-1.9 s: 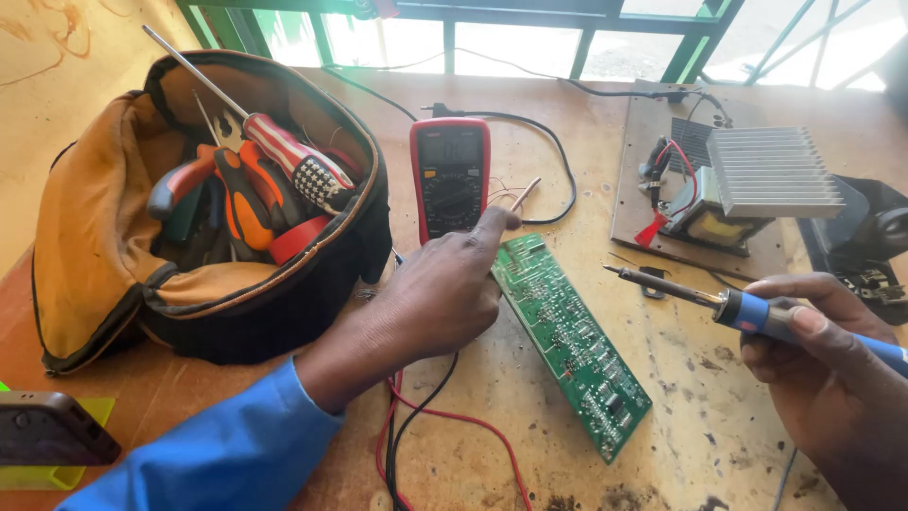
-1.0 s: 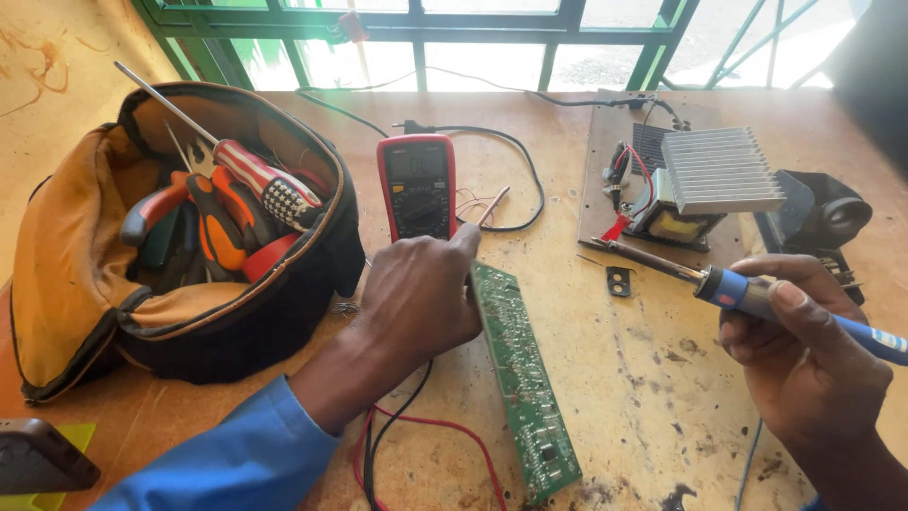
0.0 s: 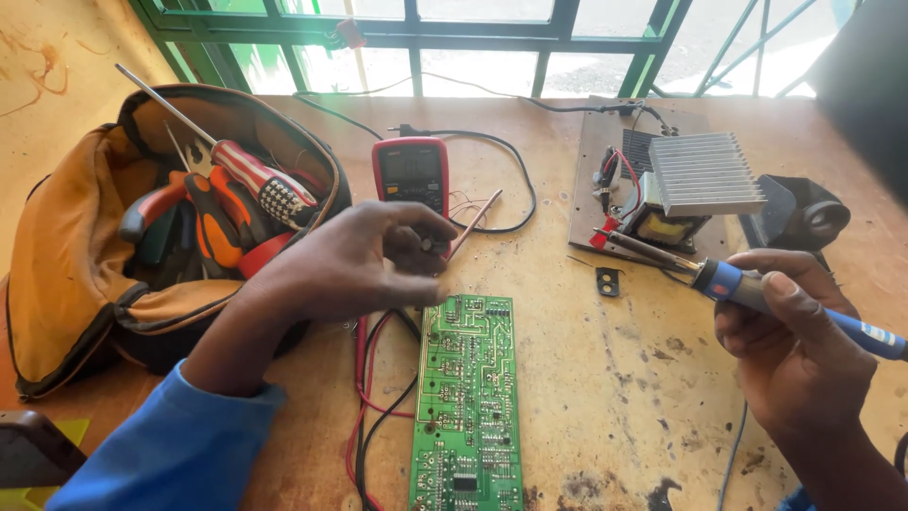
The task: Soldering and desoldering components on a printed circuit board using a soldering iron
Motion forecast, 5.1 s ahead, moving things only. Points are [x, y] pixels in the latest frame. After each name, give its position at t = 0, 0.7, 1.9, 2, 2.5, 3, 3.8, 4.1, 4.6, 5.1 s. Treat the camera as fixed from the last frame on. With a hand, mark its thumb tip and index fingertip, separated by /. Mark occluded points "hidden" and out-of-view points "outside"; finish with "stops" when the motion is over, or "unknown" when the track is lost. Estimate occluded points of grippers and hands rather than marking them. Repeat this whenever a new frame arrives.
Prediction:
green printed circuit board: [468, 405] [468, 405] [468, 405] [472, 409] [491, 418] [543, 355] [590, 325] [576, 329] [529, 350] [501, 352]
blue-handled soldering iron: [724, 281] [753, 271] [652, 259] [610, 261] [567, 272] [580, 264] [636, 298] [581, 259] [581, 261] [596, 253]
small black cylindrical capacitor: [431, 246] [581, 200] [585, 223] stops
left hand: [447, 298]/[461, 250] [588, 212]/[592, 195] [458, 296]/[432, 282] [460, 307]/[428, 285] [474, 319]/[448, 310] [481, 244]/[461, 257] [481, 192]/[477, 223] [512, 246]/[512, 251] [516, 302]/[504, 255] [490, 269]/[502, 265]
right hand: [774, 285]/[735, 264] [808, 275]/[764, 257] [648, 302]/[638, 285] [597, 302]/[593, 288] [545, 332]/[553, 302] [534, 372]/[562, 288] [644, 319]/[570, 252] [615, 362]/[588, 269] [517, 415]/[574, 307] [558, 345]/[588, 299]

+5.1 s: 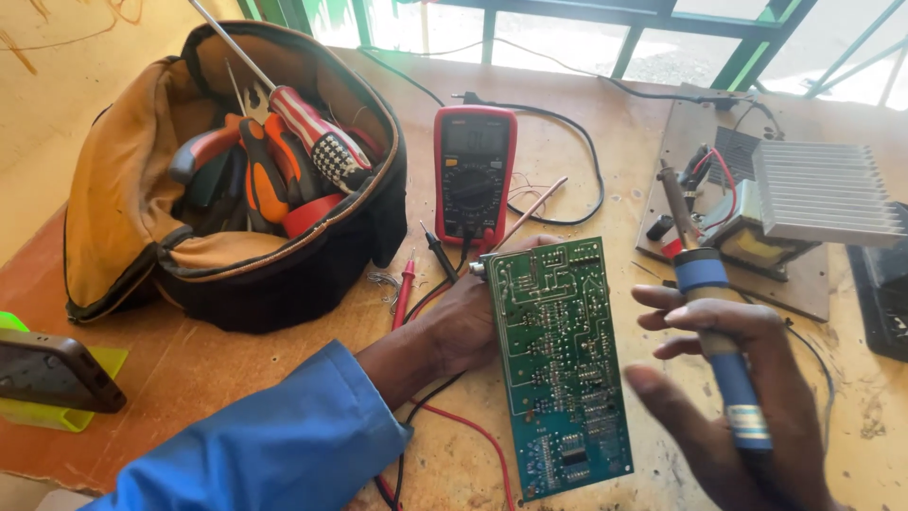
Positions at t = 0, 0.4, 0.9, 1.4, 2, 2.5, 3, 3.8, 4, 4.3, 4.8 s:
green printed circuit board: [560, 366] [559, 357] [565, 352] [576, 350] [577, 353] [590, 363] [589, 361] [592, 367] [598, 366] stops
blue-handled soldering iron: [701, 273] [763, 300] [726, 371] [690, 369] [681, 372] [674, 376] [679, 372] [678, 379] [668, 378] [673, 375] [663, 375]
left hand: [562, 269]/[574, 266] [565, 279]/[574, 261] [566, 276]/[575, 262] [567, 282]/[568, 264] [566, 281]/[568, 277] [556, 291]/[566, 287] [559, 295]/[566, 281] [557, 292]/[569, 283] [540, 292]/[558, 287] [551, 288]/[564, 283] [548, 294]/[566, 280]
right hand: [632, 371]/[679, 325] [856, 369]/[798, 271] [800, 422]/[742, 344] [739, 424]/[709, 349] [726, 439]/[701, 350] [712, 441]/[685, 361] [715, 433]/[692, 353] [718, 456]/[691, 366] [699, 452]/[687, 367] [698, 445]/[690, 364] [684, 446]/[673, 369]

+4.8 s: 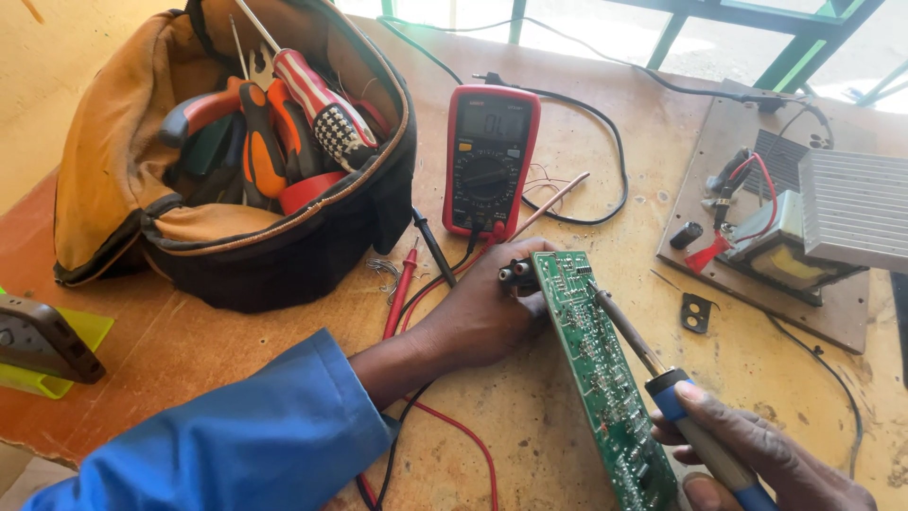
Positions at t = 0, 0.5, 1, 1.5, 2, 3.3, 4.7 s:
green printed circuit board: [606, 383] [604, 389] [606, 390] [607, 397] [575, 398] [612, 421] [729, 414]
blue-handled soldering iron: [672, 396] [670, 398] [669, 403] [668, 406] [678, 422] [702, 343] [806, 395]
left hand: [555, 297]/[576, 283] [553, 299]/[555, 293] [553, 303]/[549, 300] [605, 287]/[555, 272] [556, 303]/[562, 270] [581, 283]/[563, 274] [629, 293]/[655, 283]
right hand: [688, 476]/[685, 392] [692, 481]/[683, 400] [696, 486]/[681, 406] [697, 493]/[680, 406] [719, 507]/[695, 401] outside/[703, 376] outside/[810, 456]

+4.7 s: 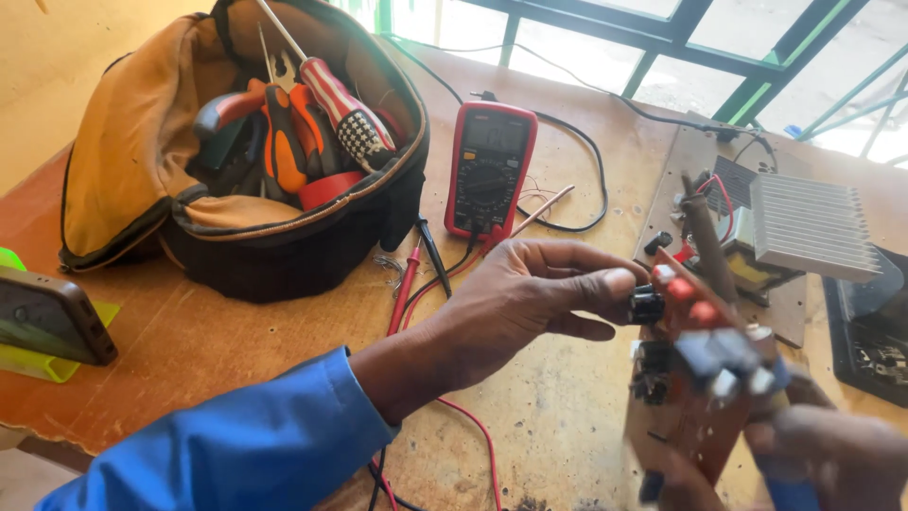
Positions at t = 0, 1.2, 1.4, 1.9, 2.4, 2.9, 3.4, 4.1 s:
green printed circuit board: [698, 390] [631, 397] [630, 395] [630, 397] [628, 395] [628, 397] [631, 403] [636, 416]
blue-handled soldering iron: [759, 372] [760, 421] [747, 425] [759, 420] [763, 428] [757, 433] [745, 431] [721, 377]
left hand: [623, 282]/[641, 276] [545, 352]/[574, 351] [536, 351]/[571, 353] [550, 351]/[574, 356] [554, 349]/[572, 356] [555, 352]/[573, 358] [547, 363]/[571, 364] [536, 367]/[575, 370]
right hand: [703, 479]/[762, 420] [774, 407]/[710, 416] [792, 414]/[732, 383] [784, 405]/[745, 377] [793, 410]/[744, 386] [770, 412]/[735, 382] [781, 434]/[730, 396] [767, 395]/[712, 369]

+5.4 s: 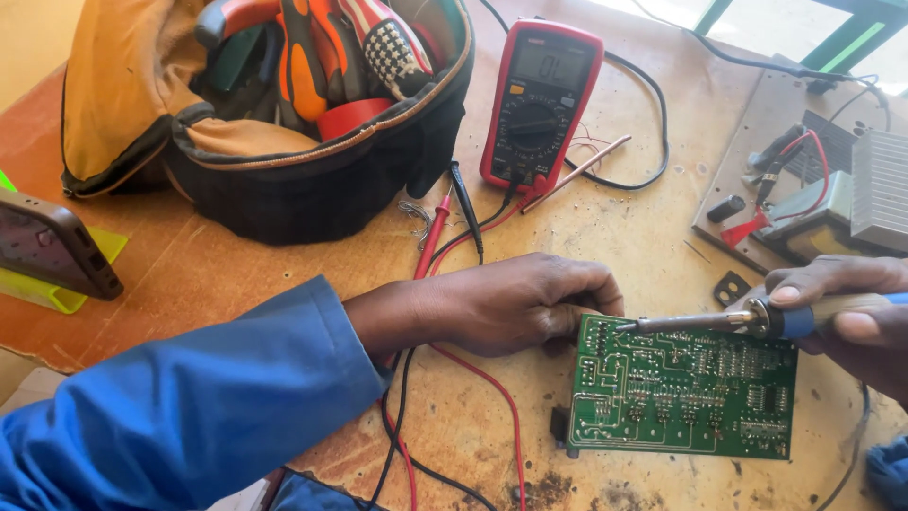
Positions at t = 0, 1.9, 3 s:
green printed circuit board: [684, 387] [681, 370] [699, 355]
blue-handled soldering iron: [792, 318] [817, 345] [813, 341]
left hand: [568, 324]/[611, 334] [575, 306]/[608, 322] [598, 301]/[635, 263]
right hand: [850, 325]/[782, 300] [802, 319]/[755, 351] [866, 382]/[808, 332]

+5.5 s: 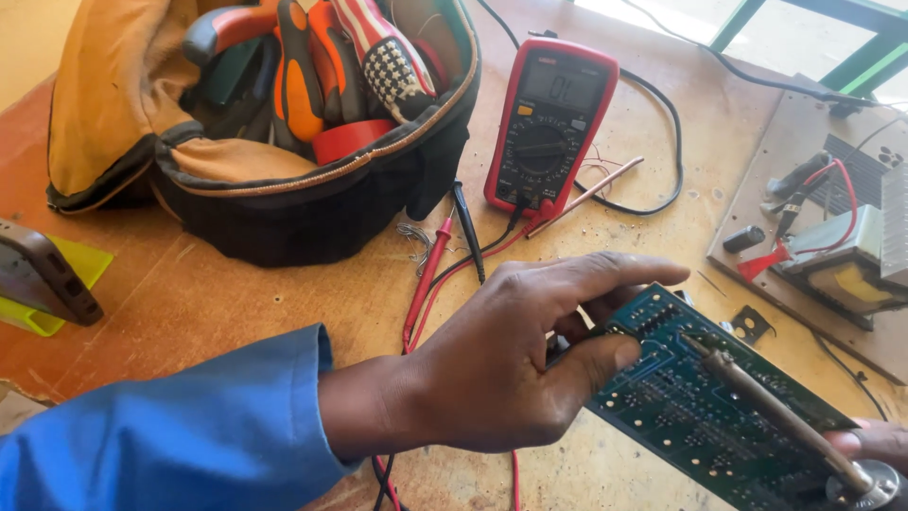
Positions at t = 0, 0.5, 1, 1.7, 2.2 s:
green printed circuit board: [724, 412] [709, 410] [698, 408] [686, 413] [707, 430]
blue-handled soldering iron: hidden hidden [876, 478] [828, 457] [843, 461]
left hand: [631, 345]/[686, 273] [633, 354]/[666, 286] [629, 350]/[662, 300] [618, 342]/[661, 295] [578, 313]/[662, 322]

